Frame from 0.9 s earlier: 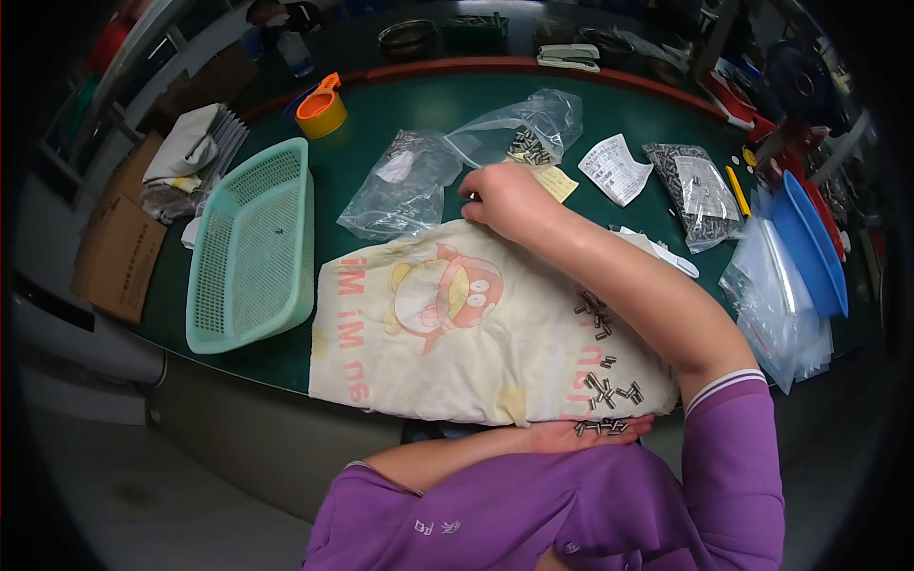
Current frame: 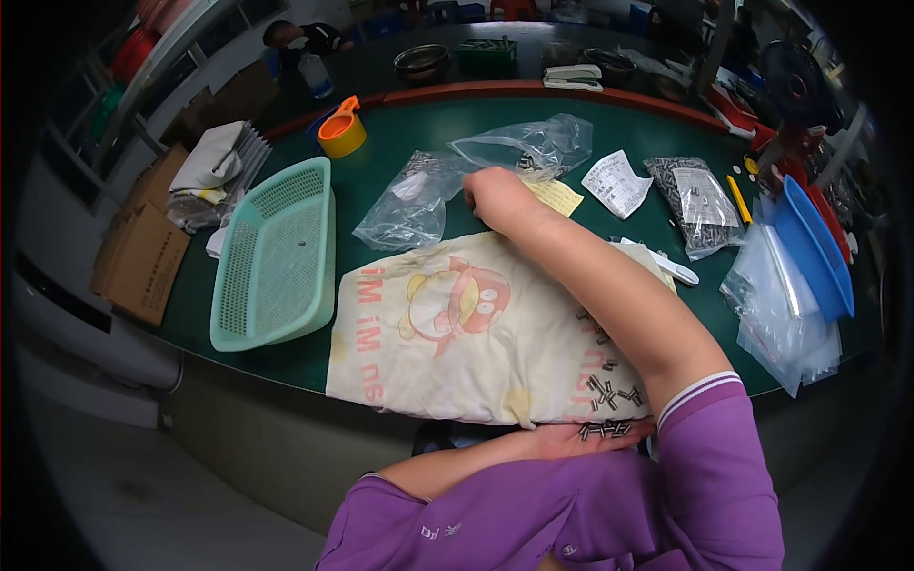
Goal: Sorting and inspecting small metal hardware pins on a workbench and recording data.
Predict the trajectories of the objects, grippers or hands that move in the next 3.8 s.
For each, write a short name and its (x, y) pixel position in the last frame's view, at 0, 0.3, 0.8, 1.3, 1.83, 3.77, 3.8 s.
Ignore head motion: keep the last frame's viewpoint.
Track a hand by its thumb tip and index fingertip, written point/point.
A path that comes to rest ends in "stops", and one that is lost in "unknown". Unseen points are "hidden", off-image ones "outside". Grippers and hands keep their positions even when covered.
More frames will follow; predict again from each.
cream cloth with penguin print: (486, 331) (486, 331) (486, 331) (486, 331) (500, 338) stops
handful of small metal pins: (604, 430) (606, 430) (591, 431) (585, 431) stops
loose pile of small metal pins: (606, 374) (606, 374) (606, 374) (599, 375) (608, 389) (597, 393) (596, 394)
left hand: (603, 395)/(639, 409) (606, 393)/(643, 407) (592, 389)/(630, 408) (582, 388)/(623, 407) (585, 390)/(625, 409) (578, 394)/(613, 409) (578, 394)/(613, 409)
right hand: (479, 199)/(473, 198) (490, 205)/(483, 202) (603, 358)/(594, 348) (615, 338)/(586, 335) (643, 369)/(624, 354) (626, 391)/(613, 368) (626, 394)/(611, 371)

